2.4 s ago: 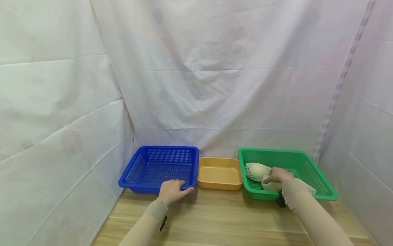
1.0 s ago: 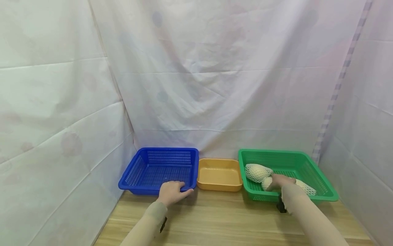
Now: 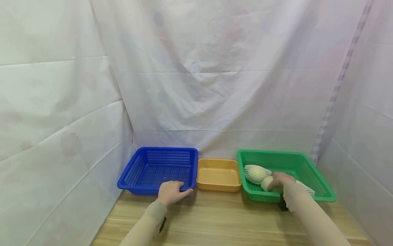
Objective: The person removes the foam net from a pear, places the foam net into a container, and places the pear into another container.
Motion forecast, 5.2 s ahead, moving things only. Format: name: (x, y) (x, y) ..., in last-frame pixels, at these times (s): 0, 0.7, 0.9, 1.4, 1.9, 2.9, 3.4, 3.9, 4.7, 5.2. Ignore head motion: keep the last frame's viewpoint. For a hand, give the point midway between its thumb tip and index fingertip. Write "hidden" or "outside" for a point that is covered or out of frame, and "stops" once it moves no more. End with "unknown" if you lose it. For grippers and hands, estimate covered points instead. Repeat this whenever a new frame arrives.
yellow pear: (270, 183) (272, 182) (273, 181) (276, 180) (276, 179) (279, 178) (278, 177) (274, 175) (266, 172) (261, 170)
white foam net: (271, 184) (273, 183) (274, 182) (277, 182) (278, 181) (279, 180) (278, 179) (276, 177) (266, 172) (262, 170)
right hand: (271, 183) (273, 183) (274, 181) (276, 178) (277, 178) (280, 177) (279, 175) (276, 175) (266, 171) (262, 170)

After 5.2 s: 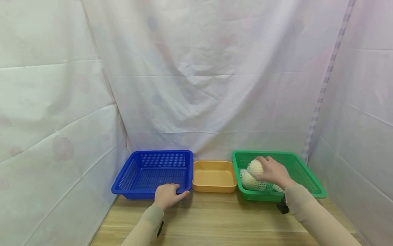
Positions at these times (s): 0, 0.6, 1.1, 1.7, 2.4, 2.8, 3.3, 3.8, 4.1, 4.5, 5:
yellow pear: (256, 169) (250, 169) (245, 170) (238, 172) (230, 181) (226, 189) (223, 197) (220, 204) (219, 209) (218, 213) (217, 216)
white foam net: (257, 169) (251, 169) (245, 171) (239, 172) (230, 182) (226, 189) (223, 198) (221, 205) (220, 209) (219, 214) (217, 216)
right hand: (257, 169) (251, 169) (244, 170) (237, 173) (228, 183) (225, 191) (222, 199) (220, 206) (218, 210) (217, 216) (217, 217)

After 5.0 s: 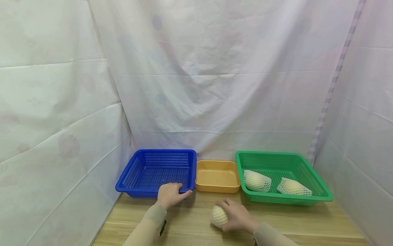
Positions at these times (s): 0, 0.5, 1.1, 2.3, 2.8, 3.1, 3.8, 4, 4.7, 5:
left hand: (186, 192) (186, 192) (186, 191) (199, 190) (210, 202) (212, 209) (212, 213) (214, 212) (221, 215) (224, 215)

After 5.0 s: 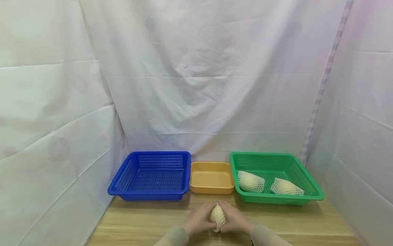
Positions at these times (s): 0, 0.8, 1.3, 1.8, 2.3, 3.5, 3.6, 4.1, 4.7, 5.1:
yellow pear: (217, 215) (218, 215) (216, 215) (215, 215) (215, 215) (215, 215) (214, 215) (213, 214) (212, 213) (210, 211)
left hand: (219, 217) (218, 217) (216, 217) (214, 218) (215, 217) (215, 218) (215, 218) (214, 216) (212, 216) (210, 215)

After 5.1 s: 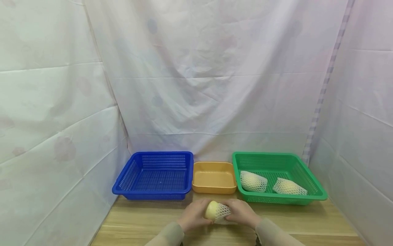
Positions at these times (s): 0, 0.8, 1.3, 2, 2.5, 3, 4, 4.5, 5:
yellow pear: (212, 210) (207, 209) (204, 210) (203, 211) stops
white foam net: (223, 213) (225, 213) (225, 212) (227, 208) (226, 198) (223, 186) (221, 171) (218, 171) (218, 176)
left hand: (213, 214) (207, 213) (204, 213) stops
right hand: (223, 214) (223, 213) (224, 213) (226, 209) (226, 199) (223, 186) (220, 170) (217, 170) (217, 176)

